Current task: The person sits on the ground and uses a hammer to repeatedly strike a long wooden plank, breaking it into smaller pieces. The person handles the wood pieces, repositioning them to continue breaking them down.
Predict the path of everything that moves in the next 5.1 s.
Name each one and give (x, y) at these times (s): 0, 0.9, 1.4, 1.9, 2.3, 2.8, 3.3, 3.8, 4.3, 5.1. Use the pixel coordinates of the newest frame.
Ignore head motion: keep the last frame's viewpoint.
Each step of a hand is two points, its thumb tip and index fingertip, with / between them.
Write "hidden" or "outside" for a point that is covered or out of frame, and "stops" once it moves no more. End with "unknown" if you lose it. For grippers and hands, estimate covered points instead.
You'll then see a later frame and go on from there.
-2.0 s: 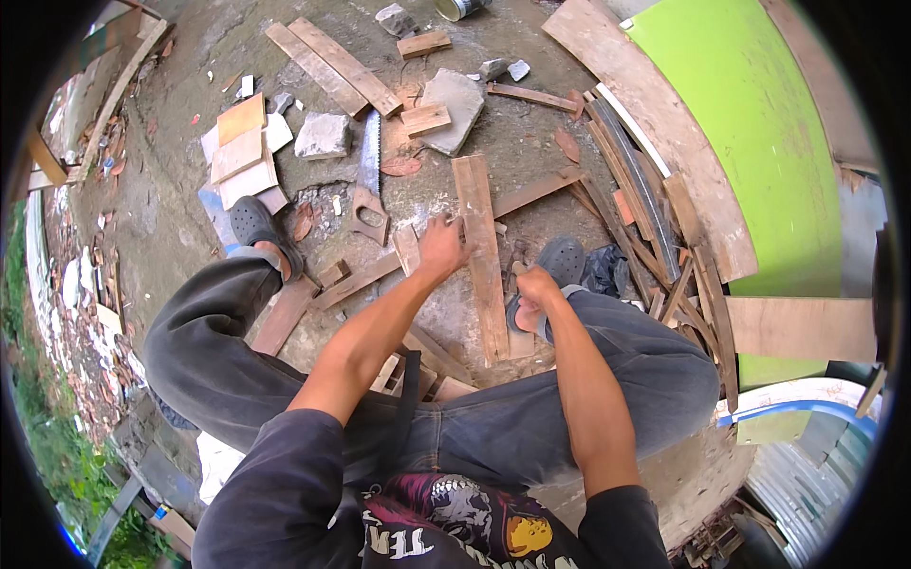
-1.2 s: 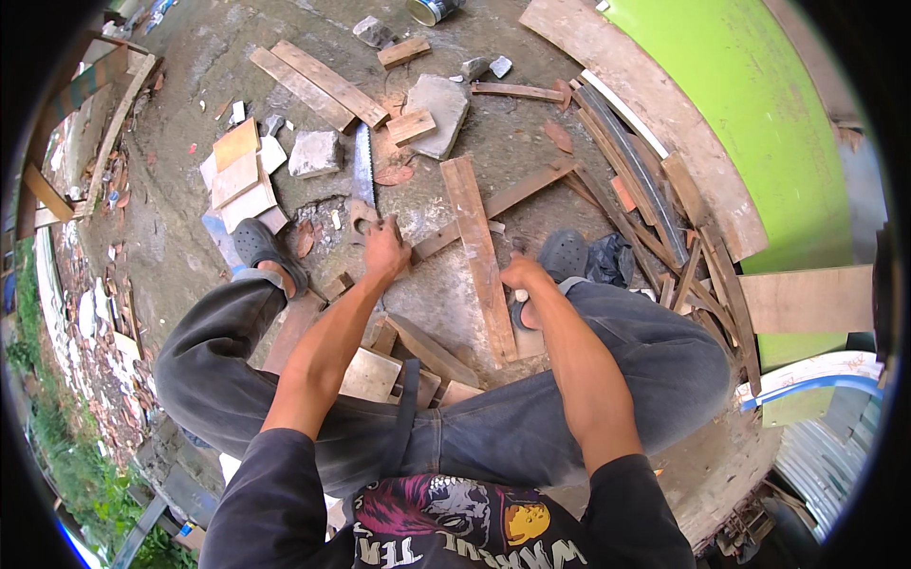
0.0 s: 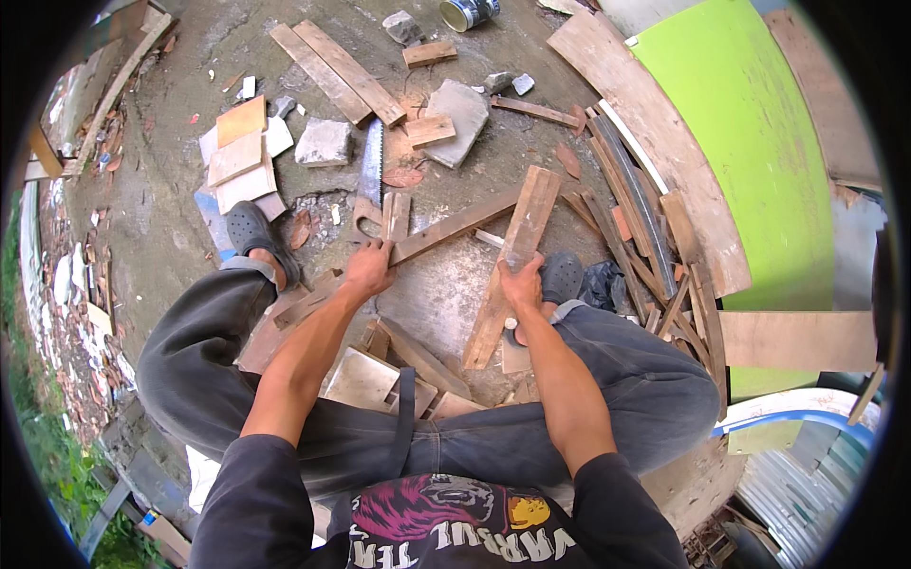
claw hammer with wooden handle: hidden (515, 293) (607, 217) (537, 184) (492, 212) (522, 243) (498, 258) (511, 239) (513, 239) (517, 222)
long dark wooden plank: (406, 250) (371, 167) (349, 237) (314, 264) (296, 278) (320, 290) (319, 299) (321, 296) (325, 289) (309, 223)
wide reddish-brown plank: (512, 263) (488, 276) stops
left hand: (391, 270)/(388, 245) (351, 192)/(339, 160) (329, 224)/(324, 202) (314, 259)/(314, 228) (301, 274)/(308, 251) (298, 304)/(309, 255) (314, 295)/(337, 257) (315, 288)/(340, 253) (308, 298)/(333, 253) (288, 241)/(310, 190)
right hand: (501, 262)/(537, 256) (511, 272)/(519, 267) (598, 218)/(610, 231) (529, 194)/(542, 191) (486, 217)/(498, 215) (510, 236)/(519, 239) (487, 255)/(500, 254) (494, 244)/(504, 245) (493, 244)/(502, 249) (505, 220)/(507, 225)

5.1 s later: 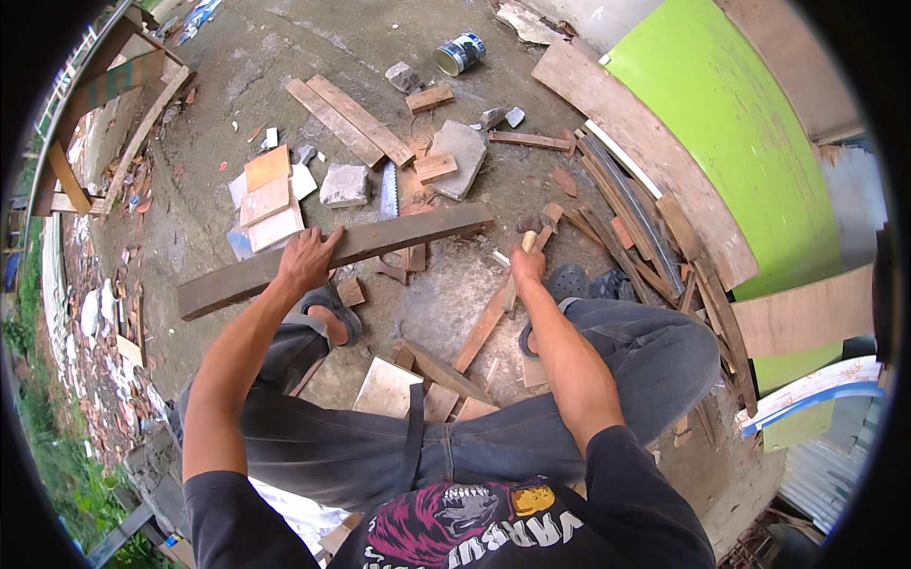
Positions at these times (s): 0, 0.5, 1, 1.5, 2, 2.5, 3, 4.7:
claw hammer with wooden handle: (527, 245) (526, 279) (529, 259) (542, 252) (537, 238) (526, 221) (530, 225) (554, 254)
long dark wooden plank: (342, 248) (377, 246) (383, 234) (399, 237) (401, 232) (397, 234) (397, 231) (383, 226)
left hand: (321, 270)/(340, 224) (347, 272)/(346, 232) (432, 239)/(430, 202) (459, 238)/(461, 205) (458, 236)/(454, 216) (458, 237)/(444, 207) (458, 238)/(445, 209) (394, 246)/(383, 221)
right hand: (515, 243)/(518, 249) (513, 277)/(518, 284) (514, 256)/(519, 267) (527, 248)/(531, 258) (522, 232)/(531, 243) (510, 217)/(518, 226) (517, 227)/(523, 233) (540, 268)/(560, 278)

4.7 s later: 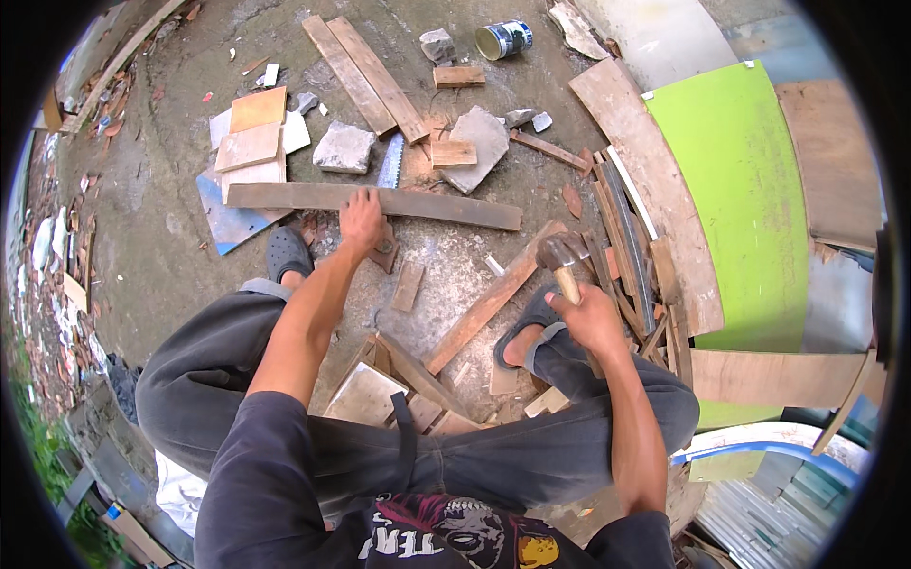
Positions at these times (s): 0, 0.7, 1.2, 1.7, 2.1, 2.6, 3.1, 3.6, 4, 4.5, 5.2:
claw hammer with wooden handle: (568, 284) (553, 270) (510, 256) (455, 260) (460, 256) (442, 264) (471, 252) (453, 269) (465, 267) (504, 251) (641, 204)
long dark wooden plank: (373, 201) (355, 232) (285, 261) (280, 264) (281, 259) (278, 255) (283, 258) (291, 254) (290, 263) (283, 242) (343, 253)
left hand: (382, 224)/(375, 195) (351, 254)/(355, 212) (310, 281)/(305, 236) (323, 281)/(301, 243) (326, 283)/(302, 235) (324, 279)/(306, 228) (324, 277)/(301, 234) (322, 278)/(303, 232) (312, 285)/(296, 239) (312, 266)/(296, 215) (369, 274)/(367, 231)
right hand: (552, 296)/(567, 308) (547, 286)/(562, 283) (497, 273)/(515, 284) (442, 260)/(447, 271) (449, 248)/(454, 255) (431, 270)/(434, 277) (452, 249)/(456, 255) (446, 260)/(446, 266) (452, 257)/(451, 263) (492, 262)/(495, 262) (616, 214)/(634, 253)

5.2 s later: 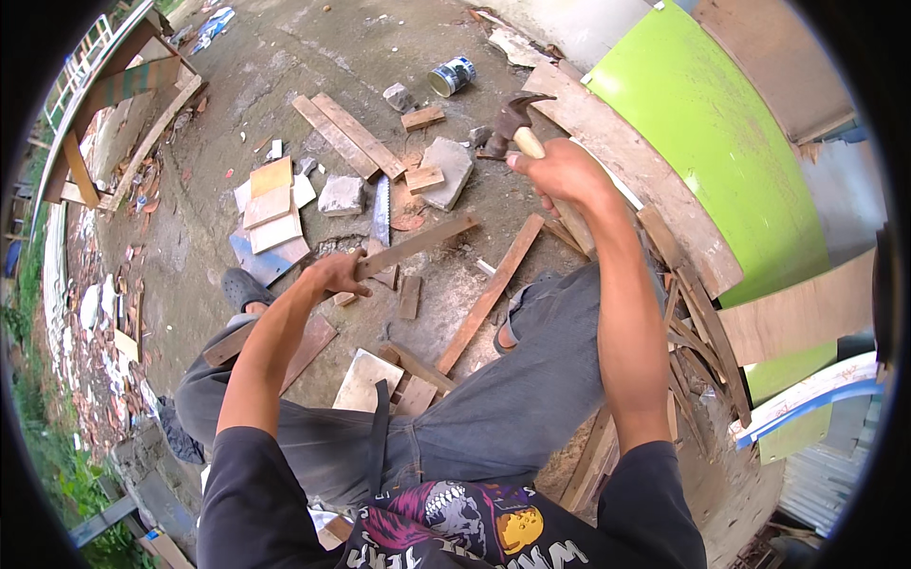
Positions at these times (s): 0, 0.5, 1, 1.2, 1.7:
claw hammer with wooden handle: (531, 147) (545, 179) (542, 190) (546, 194) (527, 209)
long dark wooden plank: (349, 275) (409, 287) (403, 276) (404, 277) (398, 303)
left hand: (371, 288)/(367, 257) (408, 298)/(402, 276) (396, 292)/(394, 272) (400, 290)/(396, 271) (393, 318)/(391, 301)
right hand: (513, 163)/(546, 190) (532, 192)/(562, 212) (529, 204)/(562, 216) (534, 209)/(565, 221) (518, 223)/(548, 230)

